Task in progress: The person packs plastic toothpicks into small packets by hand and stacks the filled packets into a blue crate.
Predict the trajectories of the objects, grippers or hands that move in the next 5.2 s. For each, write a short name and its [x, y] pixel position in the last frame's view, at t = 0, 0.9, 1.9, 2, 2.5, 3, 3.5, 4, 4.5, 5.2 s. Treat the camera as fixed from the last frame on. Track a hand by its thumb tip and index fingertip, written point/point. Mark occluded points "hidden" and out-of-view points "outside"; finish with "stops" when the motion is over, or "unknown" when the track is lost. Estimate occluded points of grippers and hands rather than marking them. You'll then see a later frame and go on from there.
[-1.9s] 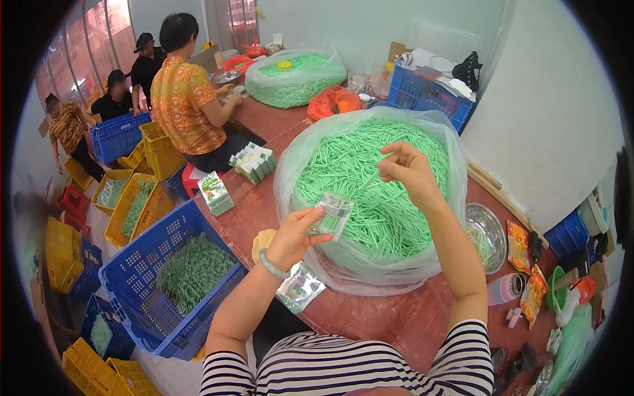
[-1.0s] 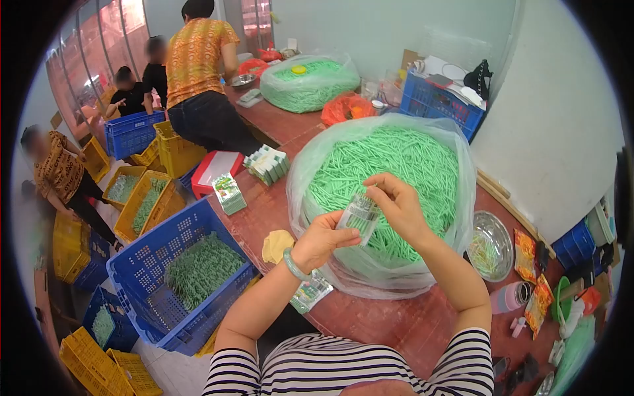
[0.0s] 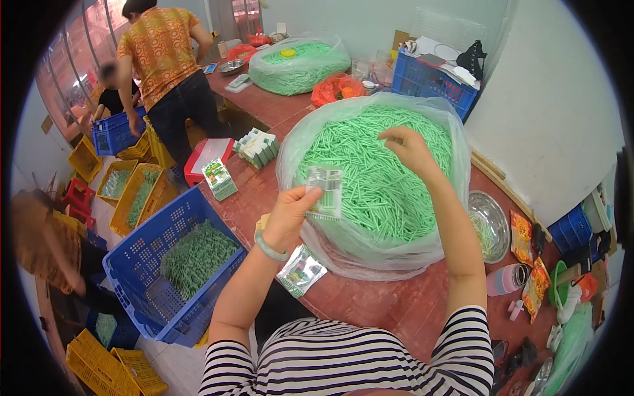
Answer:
small printed toothpick packet: [325, 193] [338, 208] [332, 208] [310, 212] hidden hidden hidden hidden hidden hidden
left hand: [320, 192]/[330, 191] [331, 198]/[341, 196] [337, 213]/[339, 191] [320, 221]/[323, 200] [166, 279]/[168, 277] [208, 317]/[210, 323] [213, 246]/[214, 240] [289, 263]/[280, 257] [296, 267]/[284, 259] [297, 267]/[287, 263]
right hand: [383, 148]/[378, 136] [385, 170]/[379, 167] [347, 199]/[342, 170] [321, 211]/[310, 187] [302, 178]/[290, 165] [311, 152]/[303, 140] [342, 148]/[338, 144] [342, 164]/[331, 158] [338, 166]/[325, 166] [340, 168]/[337, 169]

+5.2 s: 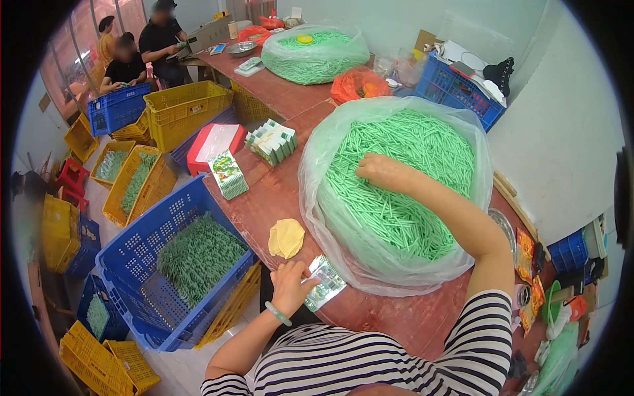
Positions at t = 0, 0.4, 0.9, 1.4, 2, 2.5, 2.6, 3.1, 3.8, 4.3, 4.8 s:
small printed toothpick packet: [322, 282] [321, 281] [340, 242] [390, 224] [409, 225] [420, 209] [417, 210] [352, 212] [318, 211] [345, 226] [356, 233]
bunch of green plastic toothpicks: hidden hidden [418, 171] [455, 185] [441, 199] hidden hidden hidden hidden hidden hidden
green plastic toothpick: hidden hidden hidden hidden hidden hidden hidden hidden hidden [384, 189] [367, 217]
left hand: [317, 281]/[306, 277] [307, 274]/[308, 273] [340, 241]/[346, 229] [393, 218]/[393, 223] [416, 209]/[421, 209] [425, 182]/[432, 188] [422, 184]/[428, 189] [355, 223]/[360, 210] [305, 207]/[322, 207] [342, 217]/[353, 219] [352, 222]/[363, 227]
right hand: [371, 178]/[368, 179] [370, 173]/[366, 171] [409, 172]/[409, 169] [447, 189]/[445, 182] [430, 207]/[429, 200] [431, 210]/[437, 169] [432, 209]/[438, 170] [367, 215]/[353, 181] [389, 190]/[385, 188] [398, 190]/[393, 187] [379, 219]/[367, 207]

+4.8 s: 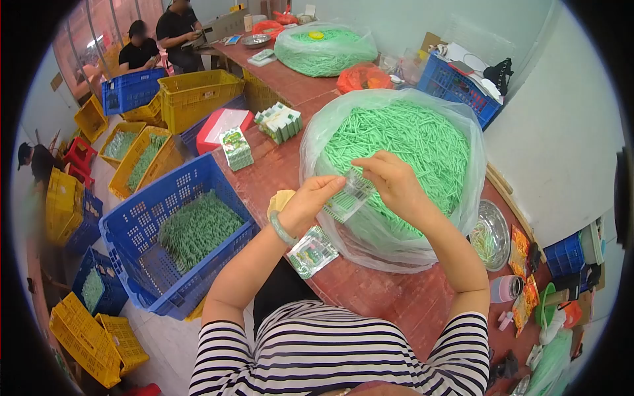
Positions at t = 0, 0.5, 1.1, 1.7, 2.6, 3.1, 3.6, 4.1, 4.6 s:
small printed toothpick packet: [348, 196] [269, 211] hidden hidden hidden hidden hidden hidden hidden
small printed toothpick packet: [312, 252] [312, 252] [312, 252] [312, 252] [314, 252] [314, 251] [309, 246] [331, 215] [374, 203]
bunch of green plastic toothpicks: hidden hidden hidden hidden hidden hidden [350, 136] [395, 142] [419, 167]
left hand: [343, 180]/[354, 188] [268, 216]/[274, 199] [187, 289]/[185, 286] [196, 256]/[190, 255] [310, 248]/[303, 237] [307, 245]/[303, 239] [299, 239]/[299, 237] [329, 206]/[331, 204] [373, 191]/[375, 192]
right hand: [367, 177]/[356, 163] [297, 212]/[273, 190] [368, 146]/[360, 132] [376, 143]/[368, 133] [379, 160]/[370, 158] [349, 153]/[340, 152] [350, 141]/[348, 136] [387, 142]/[387, 141] [412, 165]/[412, 163]

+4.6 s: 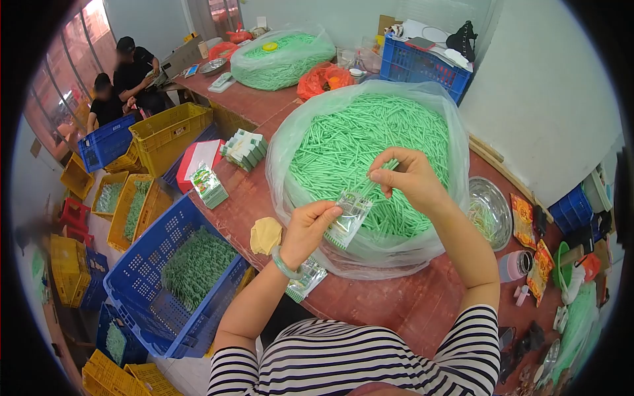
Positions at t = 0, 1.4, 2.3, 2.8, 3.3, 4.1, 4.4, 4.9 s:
small printed toothpick packet: [347, 219] [331, 255] [335, 219] [346, 221] [353, 222] [326, 199] [320, 194] [301, 205]
green plastic toothpick: hidden hidden [363, 180] [355, 201] hidden hidden hidden hidden
left hand: [339, 210]/[343, 209] [329, 259]/[335, 250] [323, 210]/[334, 209] [335, 212]/[346, 212] [341, 211]/[352, 213] [328, 196]/[331, 182] [323, 202]/[326, 193] [299, 202]/[305, 193]
right hand: [372, 175]/[373, 171] [376, 170]/[368, 160] [372, 180]/[369, 173] [366, 198]/[364, 195] [360, 197]/[357, 187] [395, 180]/[408, 120] [500, 262]/[504, 69] [361, 281]/[458, 100]

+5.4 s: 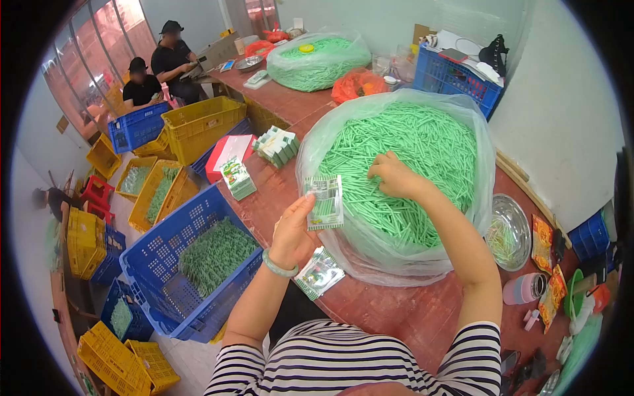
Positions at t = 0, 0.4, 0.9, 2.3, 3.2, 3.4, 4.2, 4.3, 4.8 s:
small printed toothpick packet: [324, 202] [334, 207] [349, 222] hidden hidden hidden hidden hidden hidden
green plastic toothpick: hidden [381, 165] [381, 189] hidden hidden hidden hidden hidden hidden
left hand: [310, 196]/[324, 191] [325, 203]/[336, 197] [338, 210]/[349, 211] [187, 266]/[186, 261] [205, 292]/[204, 293] [243, 257]/[245, 254] [314, 267]/[312, 261] [313, 265]/[313, 259] [305, 264]/[306, 259]
right hand: [385, 183]/[372, 179] [380, 169]/[378, 165] [388, 190]/[384, 185] [304, 196]/[280, 173] [376, 156]/[371, 145] [403, 163]/[401, 160] [439, 178]/[435, 170] [434, 183]/[427, 174] [430, 175]/[428, 172]

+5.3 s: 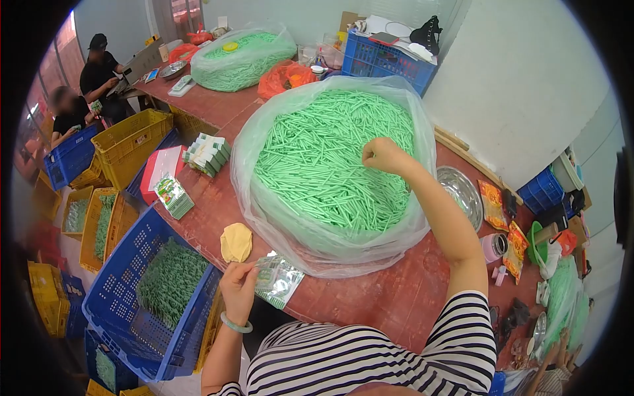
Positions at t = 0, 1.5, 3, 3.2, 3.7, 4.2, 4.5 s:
small printed toothpick packet: [274, 276] [303, 264] [343, 162] [339, 168] [333, 174] [337, 172] [339, 165]
bunch of green plastic toothpicks: hidden [369, 152] [395, 124] [386, 128] [380, 131] [381, 129] [369, 138]
left hand: [255, 270]/[255, 265] [302, 262]/[307, 253] [347, 152]/[344, 155] [340, 158]/[339, 160] [331, 166]/[333, 172] [335, 164]/[339, 167] [338, 156]/[343, 160]
right hand: [366, 168]/[364, 156] [372, 160]/[366, 150] [385, 123]/[384, 120] [380, 127]/[378, 124] [378, 126]/[375, 123] [375, 129]/[375, 125] [360, 144]/[359, 141]

